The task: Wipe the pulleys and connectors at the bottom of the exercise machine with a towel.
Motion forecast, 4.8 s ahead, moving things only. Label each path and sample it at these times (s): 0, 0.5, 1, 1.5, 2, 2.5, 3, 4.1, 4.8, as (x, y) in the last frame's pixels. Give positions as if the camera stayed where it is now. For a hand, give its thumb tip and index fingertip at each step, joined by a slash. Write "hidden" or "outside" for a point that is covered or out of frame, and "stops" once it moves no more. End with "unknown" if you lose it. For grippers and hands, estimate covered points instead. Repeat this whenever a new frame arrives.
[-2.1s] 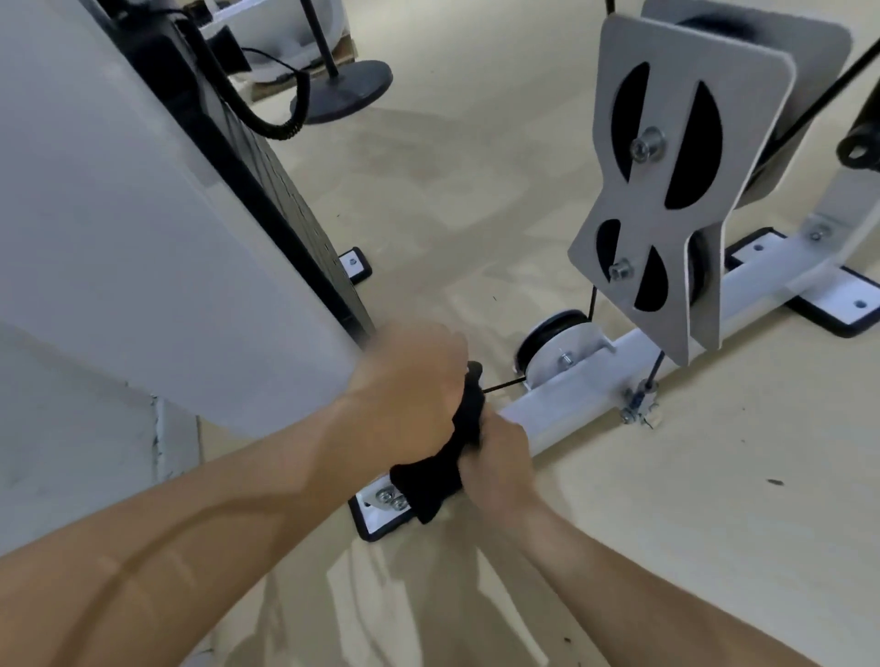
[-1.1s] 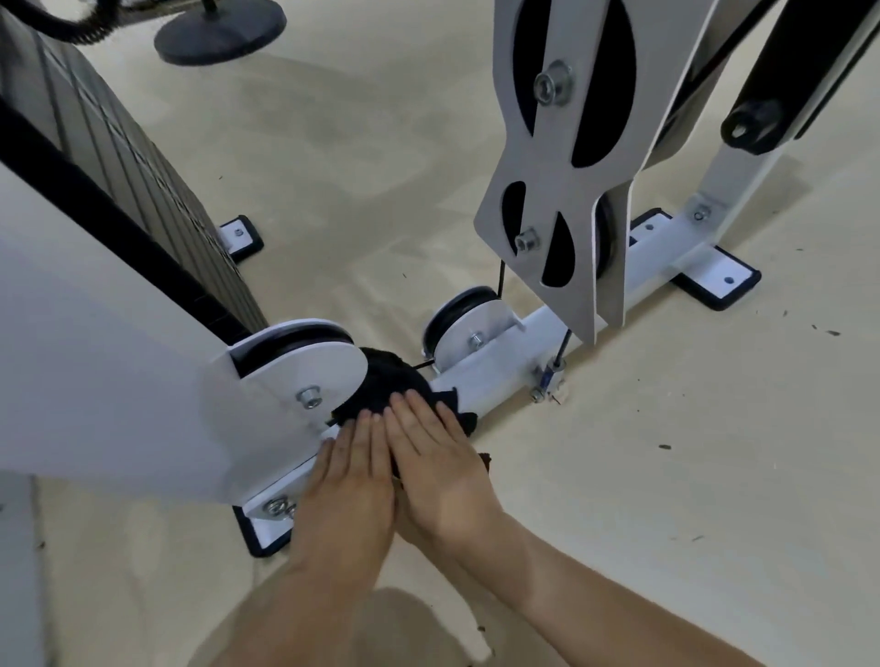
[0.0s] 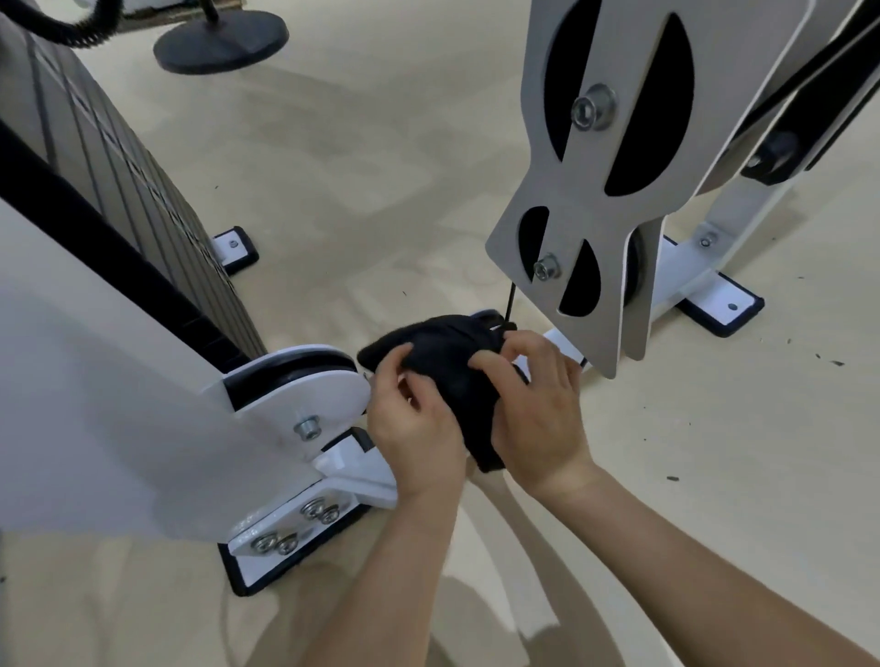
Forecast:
black towel: (451, 369) (487, 406) (505, 390) (463, 406) (398, 468) (261, 574) (283, 565) (279, 569) (253, 574)
left hand: (407, 372)/(411, 340) (482, 367)/(460, 328) (524, 320)/(502, 315) (440, 434)/(431, 373) (379, 557)/(354, 488) (225, 605)/(204, 605) (312, 568)/(299, 552) (264, 582)/(266, 565) (252, 574)/(229, 572)
right hand: (504, 384)/(482, 353) (533, 466)/(514, 405) (505, 437)/(513, 357) (487, 466)/(470, 429) (430, 516)/(392, 502) (305, 554)/(297, 540) (294, 538)/(286, 537) (275, 558)/(266, 552) (288, 569)/(284, 541)

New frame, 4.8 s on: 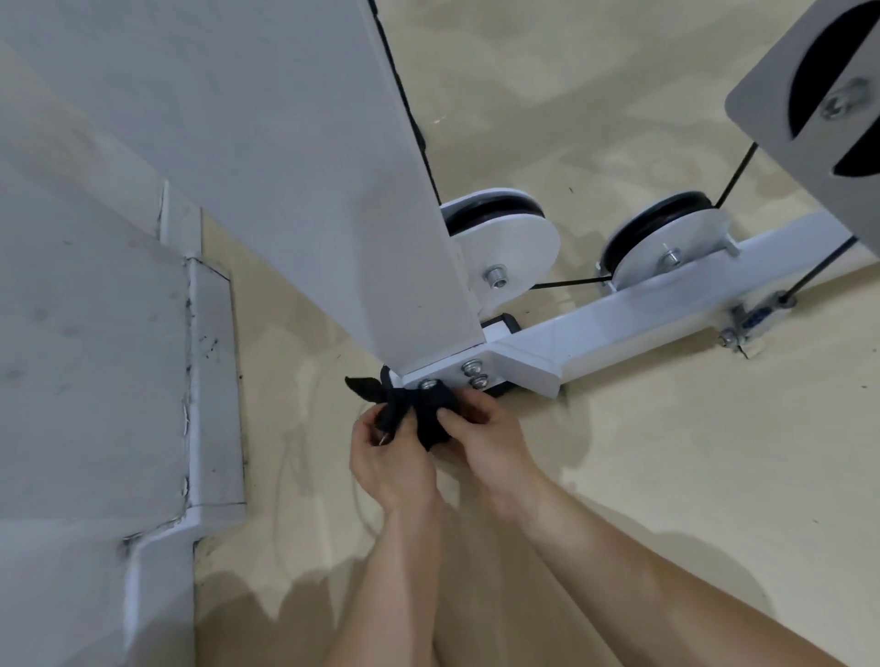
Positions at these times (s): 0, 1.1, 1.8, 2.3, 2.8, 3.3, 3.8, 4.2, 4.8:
black towel: (415, 410) (438, 380) (482, 373) (555, 334) (550, 344) (692, 300) (597, 378) (642, 362) outside
gray double pulley block: (832, 96) (832, 96) (832, 96) (832, 96) (832, 96) (832, 96) (832, 96) (832, 96) outside
left hand: (414, 410)/(399, 401) (436, 401)/(437, 367) (481, 403)/(493, 369) (573, 400)/(589, 339) (524, 402)/(540, 349) (691, 332)/(747, 265) (595, 363)/(620, 284) (617, 331)/(650, 279) unknown
right hand: (442, 414)/(441, 391) (446, 392)/(433, 386) (489, 384)/(473, 365) (615, 391)/(606, 405) (567, 390)/(579, 374) (692, 378)/(675, 352) (801, 348)/(798, 345) outside unknown

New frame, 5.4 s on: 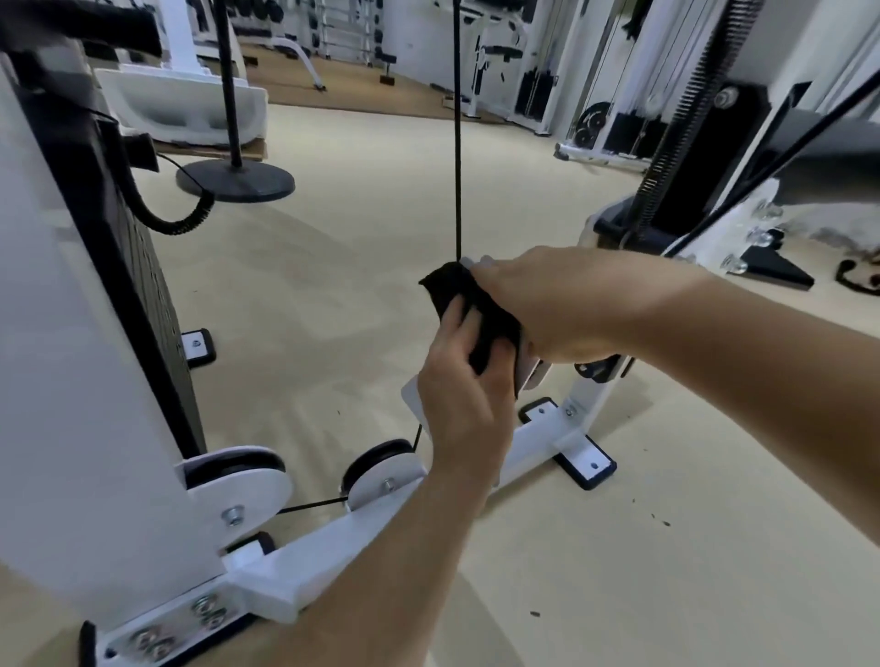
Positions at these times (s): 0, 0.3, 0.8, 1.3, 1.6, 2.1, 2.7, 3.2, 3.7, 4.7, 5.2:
black towel: (474, 314) (461, 334) (452, 303) (431, 334) (428, 390) (421, 356) (468, 458) (436, 407) (415, 396) (413, 350) (462, 356)
gray double pulley block: (520, 369) (492, 375) (491, 383) (479, 379) (487, 357) (487, 357) (481, 360) (479, 366) (474, 361) (458, 406) (450, 397)
left hand: (503, 329)/(508, 309) (460, 324)/(474, 324) (446, 303)/(448, 246) (438, 339)/(428, 315) (426, 393)/(433, 401) (412, 462)/(411, 432) (448, 363)/(463, 364) (444, 360)/(450, 378) (425, 369)/(435, 386) (442, 422)/(438, 393) (451, 422)/(461, 376)
right hand: (521, 329)/(484, 292) (524, 373)/(461, 248) (517, 383)/(460, 267) (490, 336)/(462, 251) (465, 478)/(416, 435) (435, 381)/(419, 385) (480, 489)/(483, 495) (409, 445)/(415, 445) (423, 420)/(420, 420) (473, 350)/(492, 370) (503, 372)/(485, 368)

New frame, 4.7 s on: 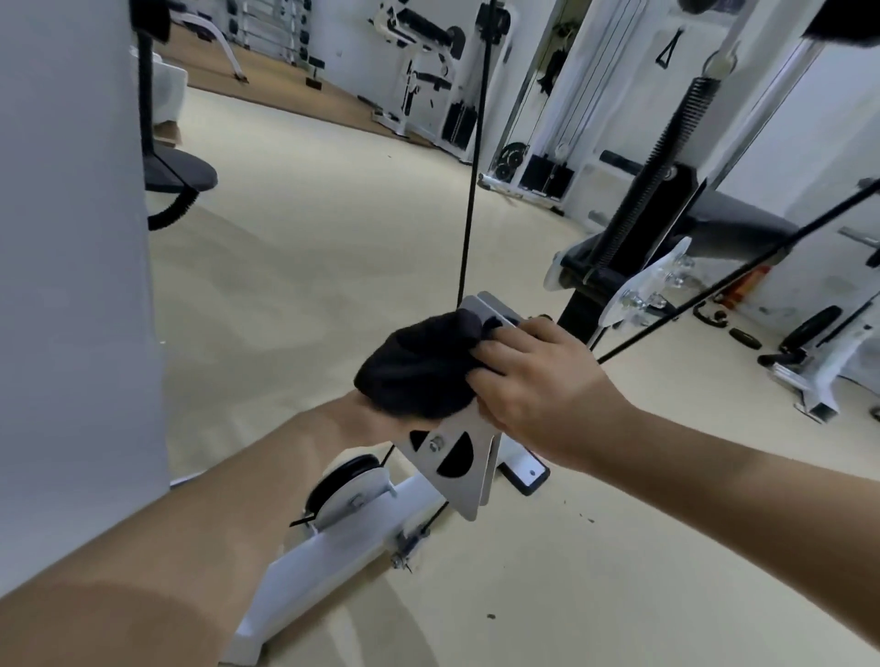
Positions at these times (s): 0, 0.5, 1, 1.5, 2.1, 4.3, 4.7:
black towel: (424, 366) (471, 373) (474, 318) (496, 344) (576, 459) hidden (501, 399)
gray double pulley block: (461, 419) (458, 411) (467, 405) (456, 406) (501, 409) hidden (470, 412)
left hand: (426, 435)/(421, 408) (441, 435)/(449, 391) (457, 307)/(467, 290) (478, 274)/(481, 297) (593, 370)/(562, 362) unknown
right hand: (484, 368)/(496, 386) (511, 387)/(492, 384) (496, 291)/(508, 314) (572, 377)/(534, 389) (617, 433)/(587, 387) unknown

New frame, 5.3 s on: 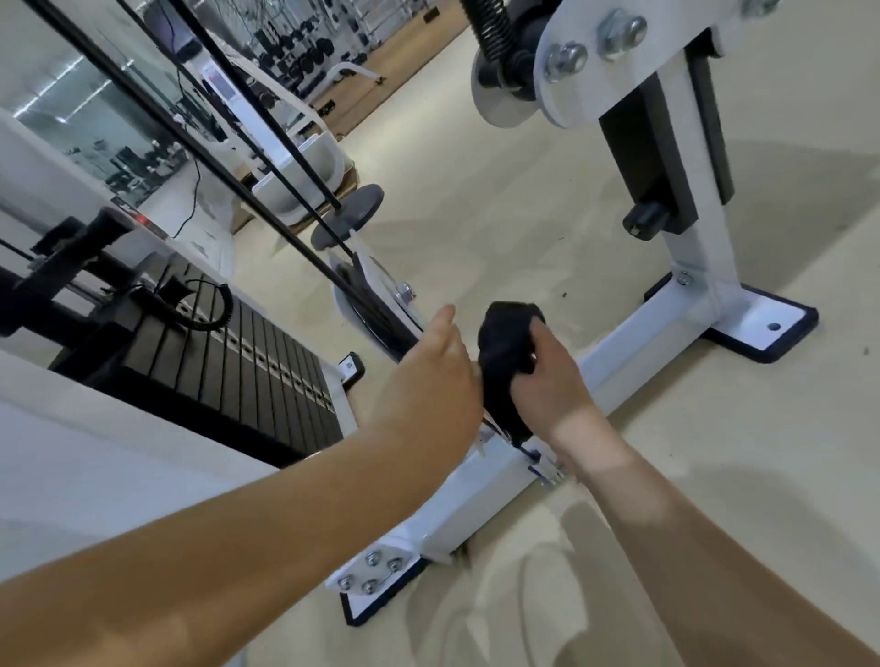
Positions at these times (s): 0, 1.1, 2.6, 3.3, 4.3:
black towel: (507, 360) (543, 415) (679, 352) (656, 342) (578, 407)
gray double pulley block: (392, 323) (409, 323) (439, 332) stops
left hand: (455, 402)/(464, 355) (510, 410)/(491, 418) (660, 352)/(623, 316) (640, 378)/(618, 317) (559, 402)/(547, 364)
right hand: (504, 363)/(485, 333) (555, 446)/(521, 409) (729, 388)/(714, 349) (673, 386)/(667, 364) (563, 477)/(555, 456)

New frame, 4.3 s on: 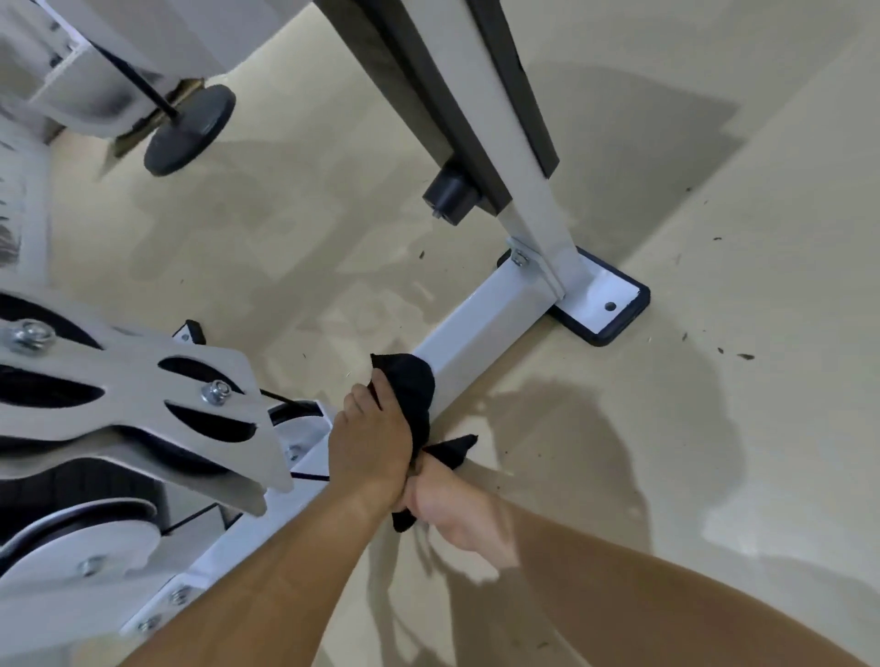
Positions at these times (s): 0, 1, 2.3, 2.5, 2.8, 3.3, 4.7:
black towel: (408, 406) (402, 385) outside outside outside outside outside
left hand: (384, 405)/(372, 359) (373, 551)/(380, 481) outside outside outside (61, 22)/outside outside
right hand: (385, 490)/(387, 457) (385, 418)/(350, 390) (330, 94)/(250, 32) outside outside/(120, 78) outside outside

